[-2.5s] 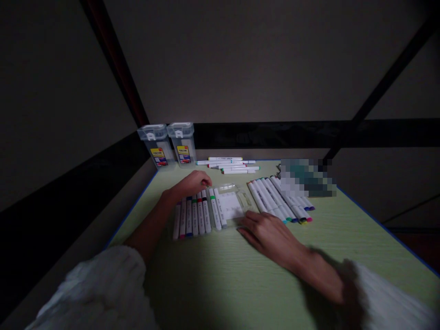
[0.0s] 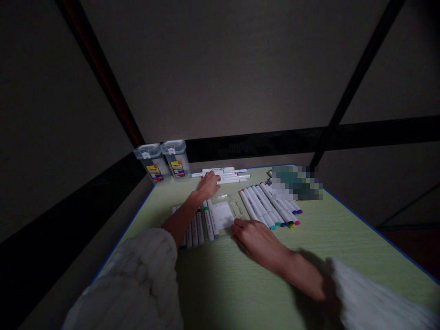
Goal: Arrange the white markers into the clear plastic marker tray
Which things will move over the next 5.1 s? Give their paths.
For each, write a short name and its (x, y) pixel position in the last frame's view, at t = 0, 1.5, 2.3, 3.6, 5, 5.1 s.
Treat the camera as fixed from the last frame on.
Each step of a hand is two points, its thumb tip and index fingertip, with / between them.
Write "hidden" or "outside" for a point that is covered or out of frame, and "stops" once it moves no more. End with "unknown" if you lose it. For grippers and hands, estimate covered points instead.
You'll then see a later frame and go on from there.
white marker with dark red end: (228, 181) (224, 186) (200, 192) (212, 206) (211, 218) (211, 218)
left hand: (218, 185)/(220, 183) (209, 189)/(211, 189) (197, 200)/(196, 201) (222, 243)/(229, 241) (206, 212)/(212, 201) (206, 210)/(212, 201)
right hand: (236, 235)/(237, 238) (236, 234)/(238, 238) (230, 239)/(236, 240) (227, 241)/(215, 222) (221, 240)/(213, 227) (221, 240)/(214, 227)

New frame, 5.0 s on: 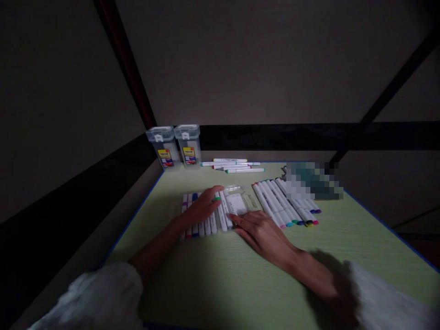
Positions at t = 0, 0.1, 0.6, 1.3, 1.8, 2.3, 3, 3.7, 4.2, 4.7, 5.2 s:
left hand: (218, 201)/(225, 191) (219, 200)/(226, 191) (224, 185)/(227, 184) (224, 185)/(227, 185) (222, 183)/(227, 183) stops
right hand: (236, 231)/(227, 217) (236, 231)/(227, 217) (235, 232)/(227, 221) (236, 230)/(226, 217) (236, 227)/(228, 215) (236, 228)/(228, 217) (236, 231)/(230, 220) (236, 231)/(232, 224) stops

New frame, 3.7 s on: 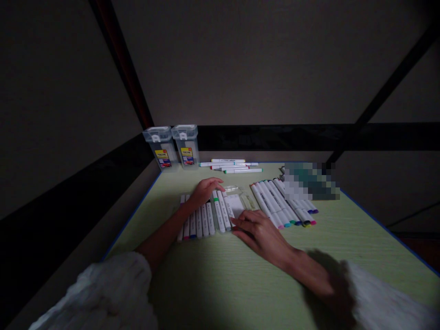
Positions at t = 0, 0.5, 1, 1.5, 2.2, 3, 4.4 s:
left hand: (218, 181)/(224, 184) (218, 182)/(224, 185) (219, 182)/(224, 186) (219, 182)/(224, 187) (215, 182)/(219, 184) (213, 182)/(216, 184) (220, 192)/(219, 185)

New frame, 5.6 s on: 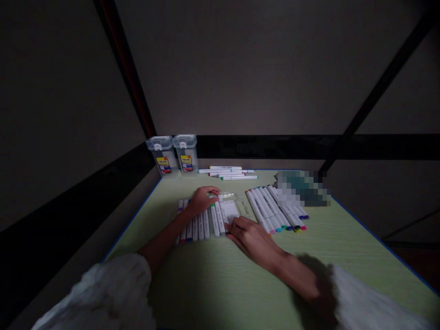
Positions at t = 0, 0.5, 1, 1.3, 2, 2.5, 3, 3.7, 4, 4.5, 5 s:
white marker with green ends: (239, 178) (239, 178) (239, 178) (239, 178) (239, 177) (239, 177) (240, 179) (237, 178) (234, 181) (229, 185) (227, 187)
left hand: (216, 199)/(221, 193) (217, 199)/(221, 194) (219, 190)/(220, 183) (221, 184)/(222, 179) (222, 182)/(224, 176) (223, 182)/(224, 178) (225, 183)/(224, 181) (225, 181)/(223, 180) (221, 180)/(219, 180) (211, 181)/(211, 179) (207, 181)/(207, 179)

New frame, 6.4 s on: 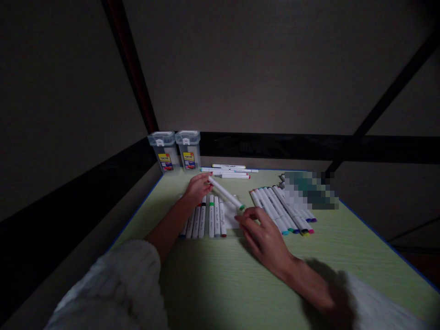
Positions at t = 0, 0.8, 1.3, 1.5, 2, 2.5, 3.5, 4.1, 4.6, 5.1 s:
white marker with green ends: (225, 192) (228, 207) (228, 211) (228, 212) (227, 214) (227, 213) (228, 214) (236, 217) (240, 239) (227, 249)
left hand: (210, 178)/(212, 175) (225, 184)/(224, 183) (224, 188)/(226, 189) (222, 188)/(225, 191) (226, 193)/(225, 191) (226, 193)/(225, 191) (226, 193)/(225, 191) (239, 193)/(236, 190) (247, 204)/(244, 200) (247, 210)/(250, 216)
right hand: (244, 228)/(234, 221) (236, 239)/(228, 230) (231, 241)/(225, 227) (231, 241)/(224, 226) (230, 241)/(223, 226) (229, 241)/(222, 226) (230, 242)/(224, 227) (233, 256)/(228, 232) (240, 243)/(232, 237) (244, 234)/(238, 226)

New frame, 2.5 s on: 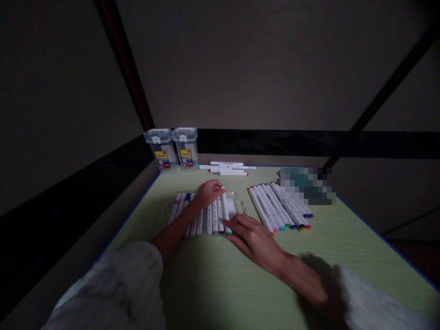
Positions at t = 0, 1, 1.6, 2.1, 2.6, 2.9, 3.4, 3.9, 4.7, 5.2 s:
white marker with green ends: (225, 210) (226, 211) (234, 214) (238, 236) (225, 246) (237, 197) (268, 202) (270, 204) hidden hidden
left hand: (224, 191)/(223, 189) (224, 191)/(223, 189) (236, 190)/(234, 187) (244, 201)/(242, 197) (245, 207)/(247, 212) (232, 193)/(233, 194) (224, 184)/(226, 186) (223, 184)/(225, 185) (222, 170)/(225, 166) (228, 178)/(230, 172)
right hand: (227, 237)/(220, 223) (228, 238)/(222, 224) (231, 252)/(226, 229) (238, 239)/(230, 233) (242, 230)/(235, 223) (247, 215)/(245, 203) (274, 204)/(275, 203) (276, 204)/(275, 202) (258, 214)/(258, 217) (256, 217)/(257, 220)

